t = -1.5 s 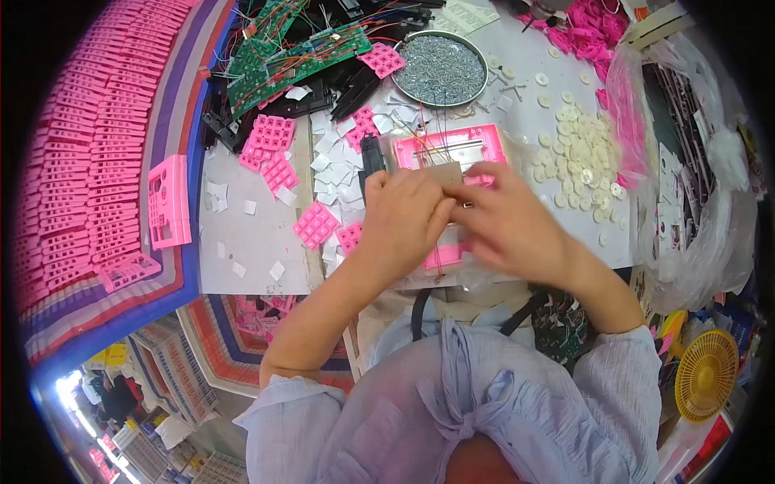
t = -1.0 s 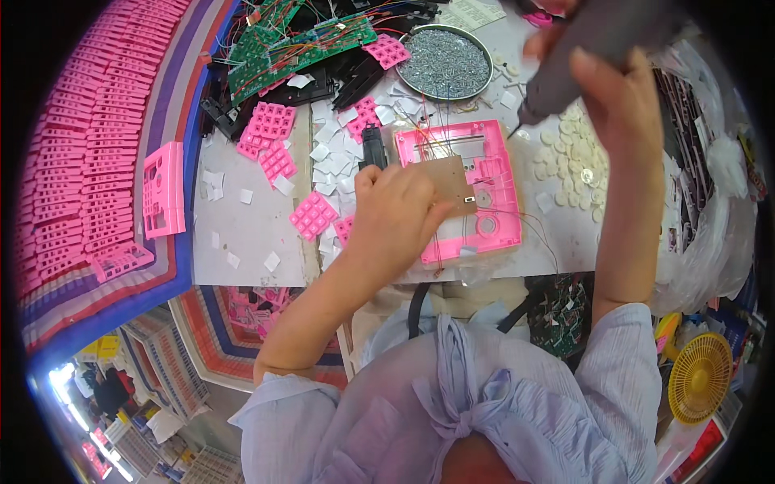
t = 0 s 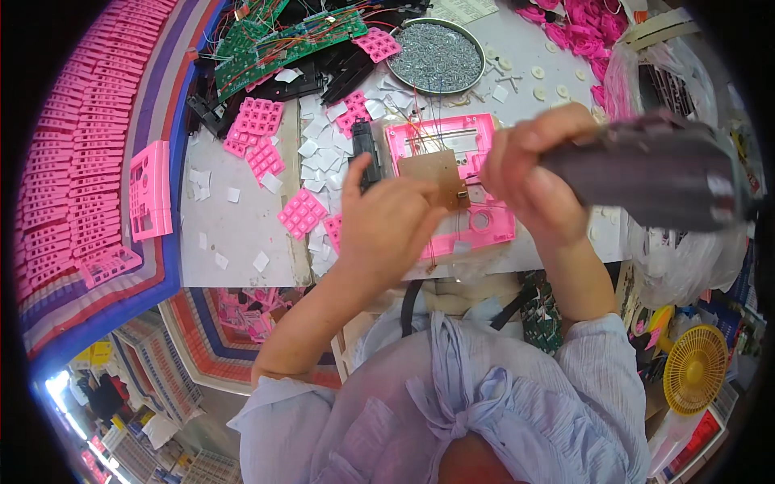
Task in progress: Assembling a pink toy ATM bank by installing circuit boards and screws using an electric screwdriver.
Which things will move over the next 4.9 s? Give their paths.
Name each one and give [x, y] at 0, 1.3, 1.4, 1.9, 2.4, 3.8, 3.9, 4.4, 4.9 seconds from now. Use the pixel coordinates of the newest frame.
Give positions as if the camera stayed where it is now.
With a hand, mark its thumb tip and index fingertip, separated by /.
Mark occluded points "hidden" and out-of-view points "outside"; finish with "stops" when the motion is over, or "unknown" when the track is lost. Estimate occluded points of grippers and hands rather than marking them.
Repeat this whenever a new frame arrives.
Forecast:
gray electric screwdriver: [624, 173] [629, 202] [632, 195] [575, 185] [556, 186] [588, 131] [588, 157] [563, 179] [611, 218]
left hand: [435, 211]/[426, 207] [451, 215]/[450, 207] [460, 200]/[460, 182] [426, 40]/[410, 41] [419, 180]/[418, 171] [420, 228]/[411, 219] [408, 218]/[403, 214] [436, 236]/[438, 224] [445, 242]/[439, 235]
right hand: [528, 184]/[526, 132] [558, 231]/[542, 159] [559, 214]/[546, 148] [466, 209]/[469, 171] [439, 225]/[442, 186] [453, 165]/[439, 114] [468, 198]/[456, 159] [455, 209]/[466, 175] [506, 250]/[499, 189]

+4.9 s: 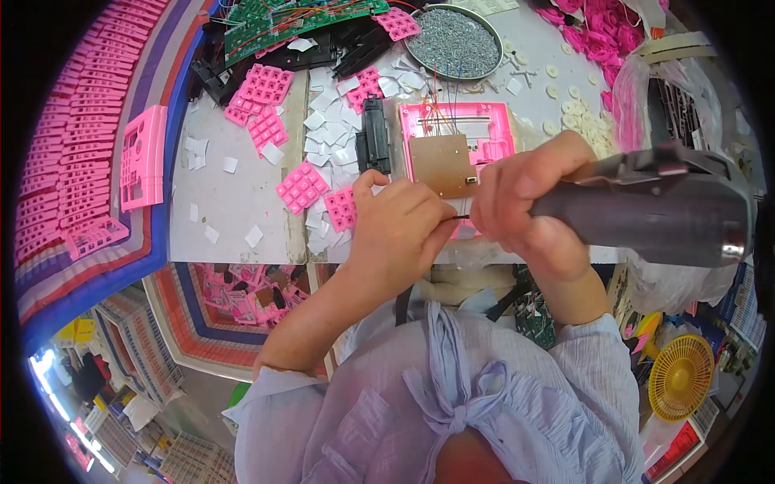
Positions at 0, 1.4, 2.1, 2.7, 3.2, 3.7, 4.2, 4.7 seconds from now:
gray electric screwdriver: [624, 215] [578, 63] hidden hidden [594, 56] stops
small wired switch board: hidden hidden [444, 187] [439, 189] [437, 199] [439, 196] [437, 194] [451, 202]
left hand: [450, 227]/[445, 220] [459, 247]/[471, 220] [429, 191]/[428, 187] [425, 191]/[427, 191] [425, 201]/[431, 200] [417, 201]/[421, 197] [419, 204]/[423, 200] [439, 207]/[440, 201]
right hand: [535, 232]/[527, 172] [463, 83]/[472, 22] [458, 188]/[455, 178] [454, 185]/[446, 157] [451, 199]/[453, 190] [452, 200]/[457, 191] [453, 198]/[457, 189] [464, 209]/[464, 196]

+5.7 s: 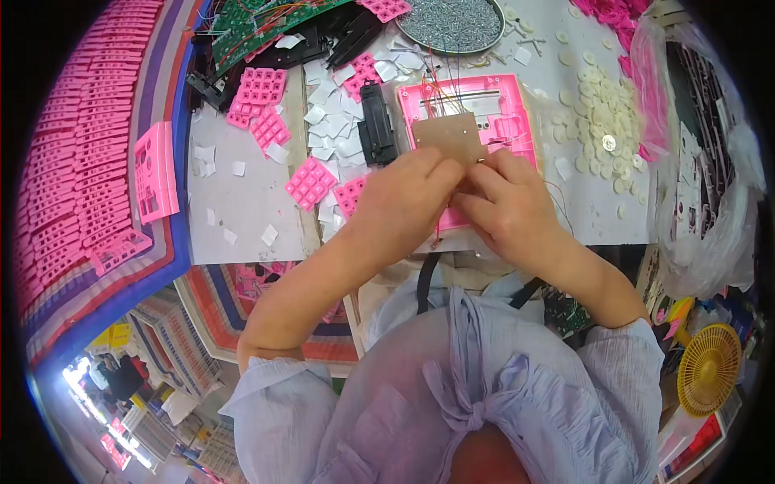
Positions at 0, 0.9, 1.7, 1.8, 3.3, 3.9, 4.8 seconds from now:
left hand: [449, 188]/[451, 177] [397, 155]/[416, 137] [477, 204]/[482, 191] [480, 203]/[486, 188] [442, 228]/[455, 205] [492, 256]/[513, 215] [429, 91]/[416, 72]
right hand: [471, 216]/[466, 201] [468, 229]/[451, 191] [504, 207]/[499, 188] [508, 206]/[502, 187] [521, 218]/[523, 208] [533, 231]/[524, 211] [463, 120]/[463, 109]

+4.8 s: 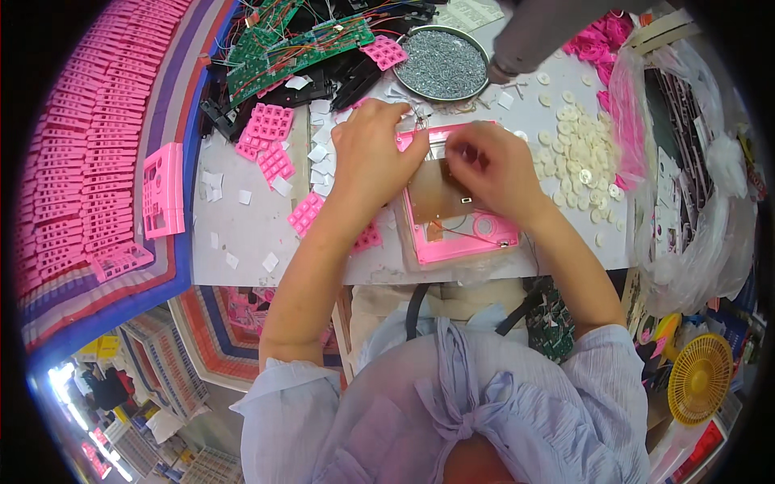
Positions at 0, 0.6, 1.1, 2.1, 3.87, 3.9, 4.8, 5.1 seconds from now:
bundle of thin colored wires: [426, 136] [434, 133] [450, 150] [467, 167] stops
left hand: [421, 135]/[411, 117] [420, 135]/[418, 123] [441, 135]/[438, 126] [451, 148]/[451, 143] [455, 146]/[456, 140] stops
right hand: [451, 162]/[451, 153] [454, 130]/[451, 112] [473, 174]/[480, 167] [477, 199]/[480, 190] [480, 168]/[480, 158] [480, 168]/[479, 157] [488, 189]/[477, 176] [490, 189]/[475, 173]

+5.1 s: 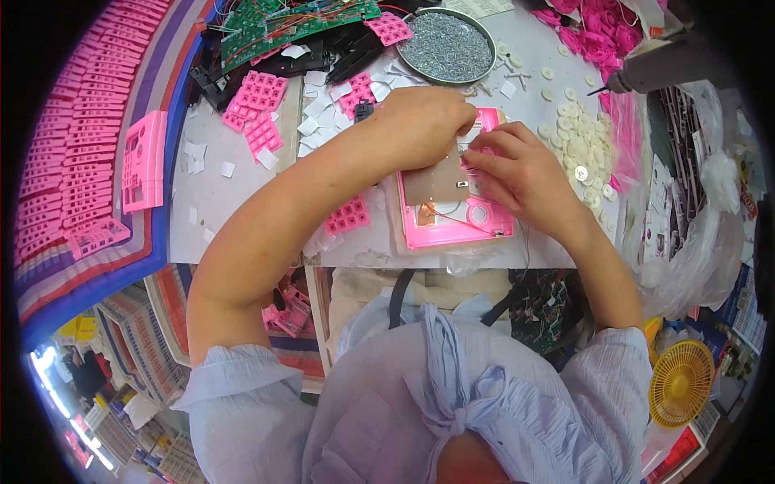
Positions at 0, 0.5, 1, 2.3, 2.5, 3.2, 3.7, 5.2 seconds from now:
bundle of thin colored wires: [463, 145] [462, 150] [437, 139] [410, 132] [410, 132] [416, 146] [452, 141] [426, 138]
left hand: [455, 134]/[456, 127] [456, 141]/[452, 131] [462, 112]/[456, 104] [317, 29]/[305, 14] [359, 55]/[353, 39] [400, 152]/[394, 141] [435, 134]/[432, 118] [418, 148]/[417, 144]
right hand: [486, 176]/[472, 158] [489, 177]/[476, 163] [481, 177]/[469, 157] [522, 168]/[515, 154] [518, 178]/[511, 163] [414, 106]/[408, 97] [465, 136]/[464, 126] outside

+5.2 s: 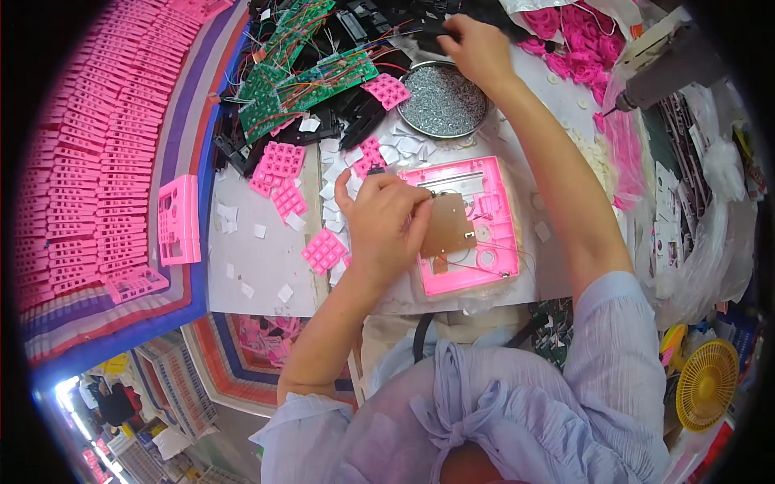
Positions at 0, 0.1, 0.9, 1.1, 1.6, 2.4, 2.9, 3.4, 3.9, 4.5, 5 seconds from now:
black plastic slot mechanism: [434, 36] [456, 48] [463, 213] [469, 213] [469, 216] [455, 196] [451, 201] [444, 214] [447, 217] [456, 211] [451, 218]
bundle of thin colored wires: [434, 194] [429, 194] [442, 194] [433, 193] [430, 196] [440, 186] [446, 186] [452, 186] [455, 186] [451, 181] [406, 202]
left hand: [428, 203]/[426, 200] [422, 201]/[421, 197] [429, 196]/[432, 191] [424, 197]/[423, 192] [421, 198]/[417, 192] [431, 190]/[431, 182] [427, 187]/[427, 183] [441, 191]/[434, 189] [442, 200]/[435, 197] [440, 201]/[436, 200] [442, 118]/[436, 110]
right hand: [445, 40]/[451, 27] [478, 65]/[483, 50] [462, 232]/[448, 175] [490, 230]/[472, 182] [489, 204]/[490, 164] [480, 208]/[468, 175] [476, 210]/[457, 181] [476, 219]/[460, 199] [481, 228]/[473, 204] [491, 213]/[467, 186] [524, 213]/[514, 175]

